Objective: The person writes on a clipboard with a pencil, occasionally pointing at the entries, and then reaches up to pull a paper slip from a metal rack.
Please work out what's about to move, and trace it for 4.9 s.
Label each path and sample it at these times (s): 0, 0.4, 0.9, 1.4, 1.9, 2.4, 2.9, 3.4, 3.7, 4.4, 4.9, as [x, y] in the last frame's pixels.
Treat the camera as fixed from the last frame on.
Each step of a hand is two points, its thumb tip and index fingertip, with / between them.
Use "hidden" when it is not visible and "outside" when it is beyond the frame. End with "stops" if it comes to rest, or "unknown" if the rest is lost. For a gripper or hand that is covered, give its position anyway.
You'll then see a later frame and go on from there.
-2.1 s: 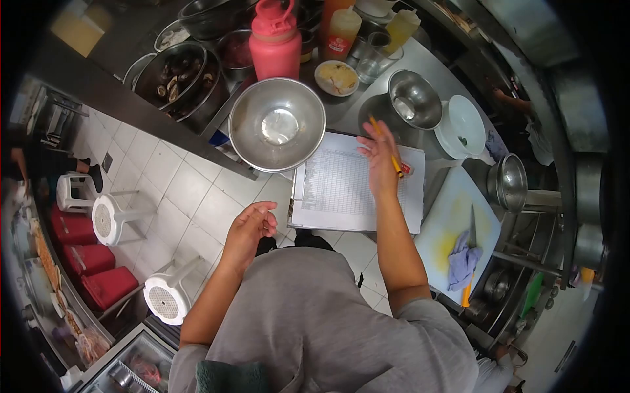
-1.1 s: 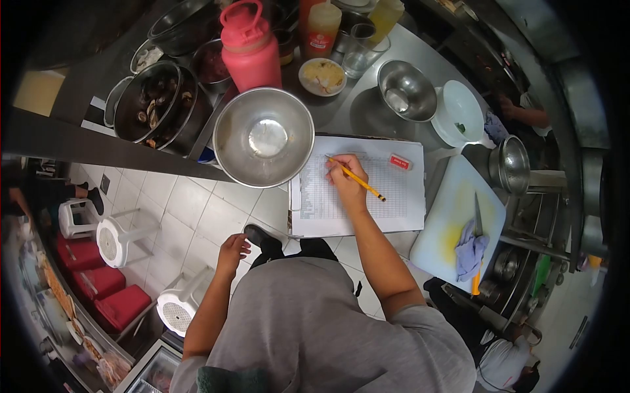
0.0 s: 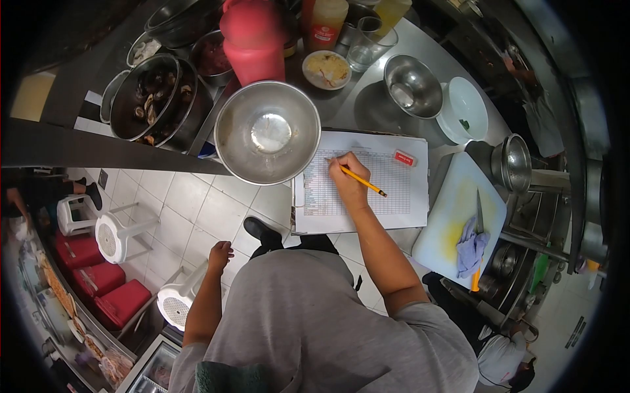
yellow pencil: [358, 178] [359, 178] [360, 179] [361, 178] [362, 178] [361, 178] [362, 177] [403, 167] [420, 187] [410, 190] [408, 193]
left hand: [229, 242]/[231, 244] [227, 244]/[229, 246] [228, 245]/[231, 246] [227, 246]/[230, 248] [228, 246]/[230, 248] [229, 247]/[231, 249] [229, 247]/[230, 249] [227, 244]/[229, 246] [236, 239]/[237, 240] [247, 244]/[247, 246] [255, 246]/[255, 247]
right hand: [334, 162]/[338, 167] [335, 161]/[338, 167] [333, 162]/[338, 168] [333, 163]/[338, 168] [337, 162]/[339, 168] [334, 162]/[339, 168] [334, 162]/[339, 168] [388, 147]/[380, 146] [410, 158]/[396, 154] [406, 158]/[387, 149] [395, 173]/[381, 163]

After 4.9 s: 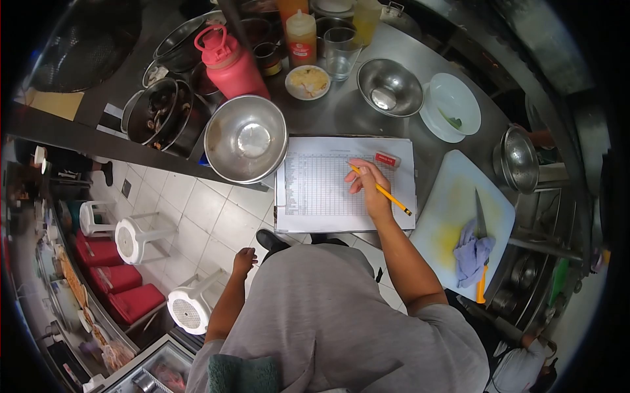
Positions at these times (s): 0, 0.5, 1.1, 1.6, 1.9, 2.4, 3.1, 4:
yellow pencil: [380, 189] [378, 192] [379, 183] [364, 192] [360, 203] [391, 200] [329, 263] [351, 258]
left hand: [253, 249]/[255, 251] [253, 253]/[252, 254] [257, 254]/[256, 255] [256, 254]/[255, 256] [255, 258]/[253, 260] [263, 223]/[264, 224] [272, 242]/[273, 240] [268, 233]/[272, 230]
right hand: [364, 169]/[352, 161] [361, 174]/[359, 165] [361, 179]/[350, 187] [344, 185]/[338, 179] [343, 193]/[338, 182] [371, 217]/[371, 221] [329, 272]/[330, 263] [349, 267]/[354, 259]

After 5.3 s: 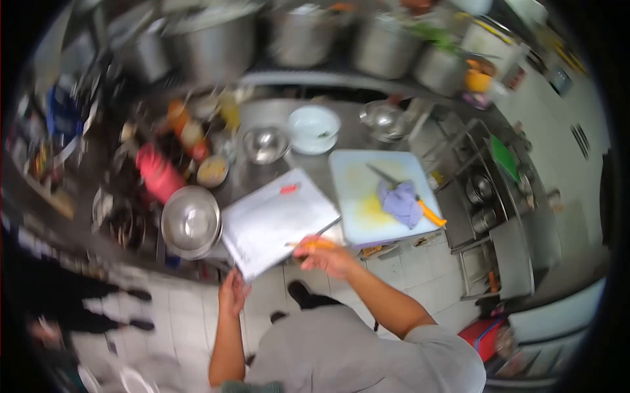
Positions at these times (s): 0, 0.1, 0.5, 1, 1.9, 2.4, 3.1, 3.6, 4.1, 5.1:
yellow pencil: [311, 245] [315, 226] [287, 211] [270, 225] [270, 232] [269, 232] [268, 232] [268, 231] [267, 230] [261, 236]
right hand: [311, 246]/[302, 241] [313, 228]/[306, 227] [286, 214]/[281, 216] [269, 231]/[266, 229] [263, 243]/[262, 241] [262, 242]/[261, 240] [261, 242]/[262, 241] [262, 242]/[261, 241] [259, 241]/[260, 240] [256, 246]/[255, 243]

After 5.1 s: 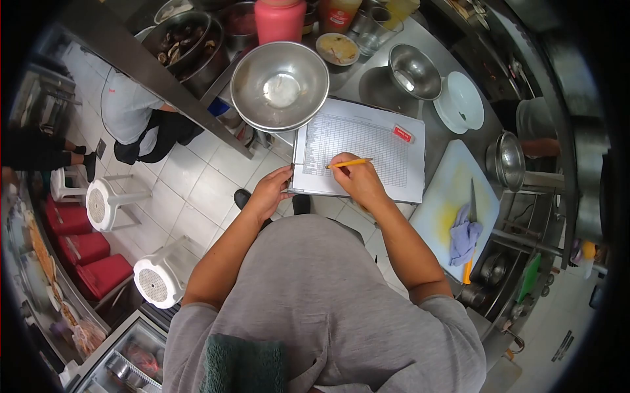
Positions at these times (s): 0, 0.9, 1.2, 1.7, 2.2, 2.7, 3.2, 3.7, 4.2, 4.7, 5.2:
yellow pencil: [349, 163] [342, 165] [342, 164] [344, 164] [344, 164] [345, 165] [321, 169] [384, 147] [390, 167] [371, 182] [377, 178]
left hand: [289, 171]/[296, 168] [291, 171]/[299, 168] [291, 172]/[298, 168] [292, 171]/[298, 167] [292, 171]/[299, 167] [292, 172]/[299, 167] [294, 173]/[299, 157] [329, 151]/[335, 136] [242, 156]/[251, 152] [257, 162]/[265, 161] [258, 164]/[265, 163]
right hand: [336, 169]/[336, 165] [331, 169]/[329, 166] [329, 170]/[328, 166] [330, 169]/[329, 166] [330, 170]/[330, 165] [331, 170]/[330, 167] [336, 186]/[333, 180] [374, 135]/[353, 132] [382, 147]/[380, 134] [363, 154]/[360, 143] [365, 154]/[356, 145]

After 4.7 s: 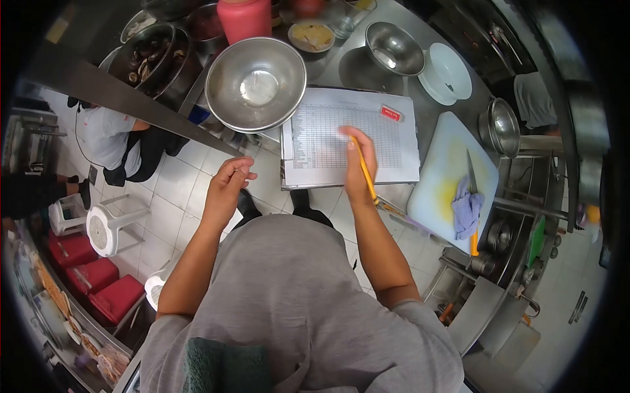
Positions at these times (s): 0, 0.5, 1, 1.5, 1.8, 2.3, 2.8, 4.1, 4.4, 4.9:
yellow pencil: [364, 169] [369, 164] [361, 174] [353, 173] [352, 173] [352, 173] [352, 174] [386, 164] [408, 175] [399, 178]
left hand: [244, 166]/[252, 163] [246, 168]/[253, 165] [255, 170]/[261, 167] [271, 179]/[274, 176] [275, 180]/[280, 177] [275, 179]/[281, 178] [275, 181]/[281, 178] [273, 181]/[277, 174] [271, 179]/[267, 165] [277, 179]/[269, 167]
right hand: [352, 142]/[348, 130] [353, 141]/[343, 133] [327, 155]/[330, 157] [321, 157]/[327, 165] [320, 158]/[326, 166] [319, 159]/[326, 166] [319, 159]/[326, 167] [362, 146]/[362, 151] [392, 149]/[384, 144] [374, 158]/[368, 156]

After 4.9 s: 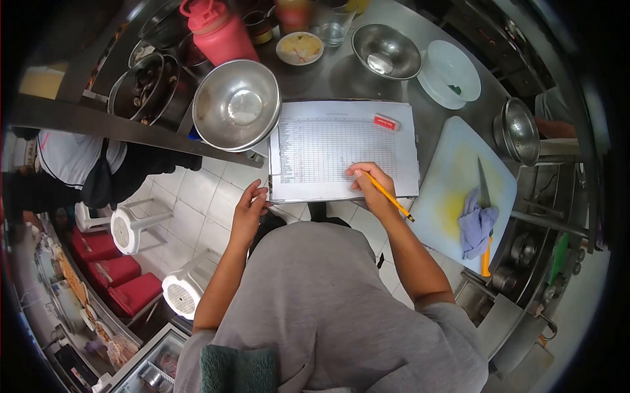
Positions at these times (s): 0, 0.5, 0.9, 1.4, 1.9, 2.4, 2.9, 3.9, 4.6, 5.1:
yellow pencil: [386, 194] [373, 200] [385, 206] [364, 193] [339, 178] [331, 192] [330, 193] [328, 203] [331, 204] [360, 180]
left hand: [263, 194]/[260, 182] [267, 195]/[270, 188] [267, 190]/[273, 186] [264, 173]/[273, 169] [266, 178]/[274, 176] [263, 177]/[272, 174] [268, 171]/[285, 168] [262, 168]/[276, 163] [280, 186]/[278, 169] [272, 175]/[290, 170]
right hand: [358, 173]/[352, 171] [344, 185]/[338, 183] [355, 181]/[343, 177] [366, 161]/[359, 152] [327, 182]/[323, 177] [321, 197]/[318, 192] [321, 200]/[320, 197] [321, 211]/[320, 208] [325, 211]/[324, 209] [342, 175]/[324, 185]

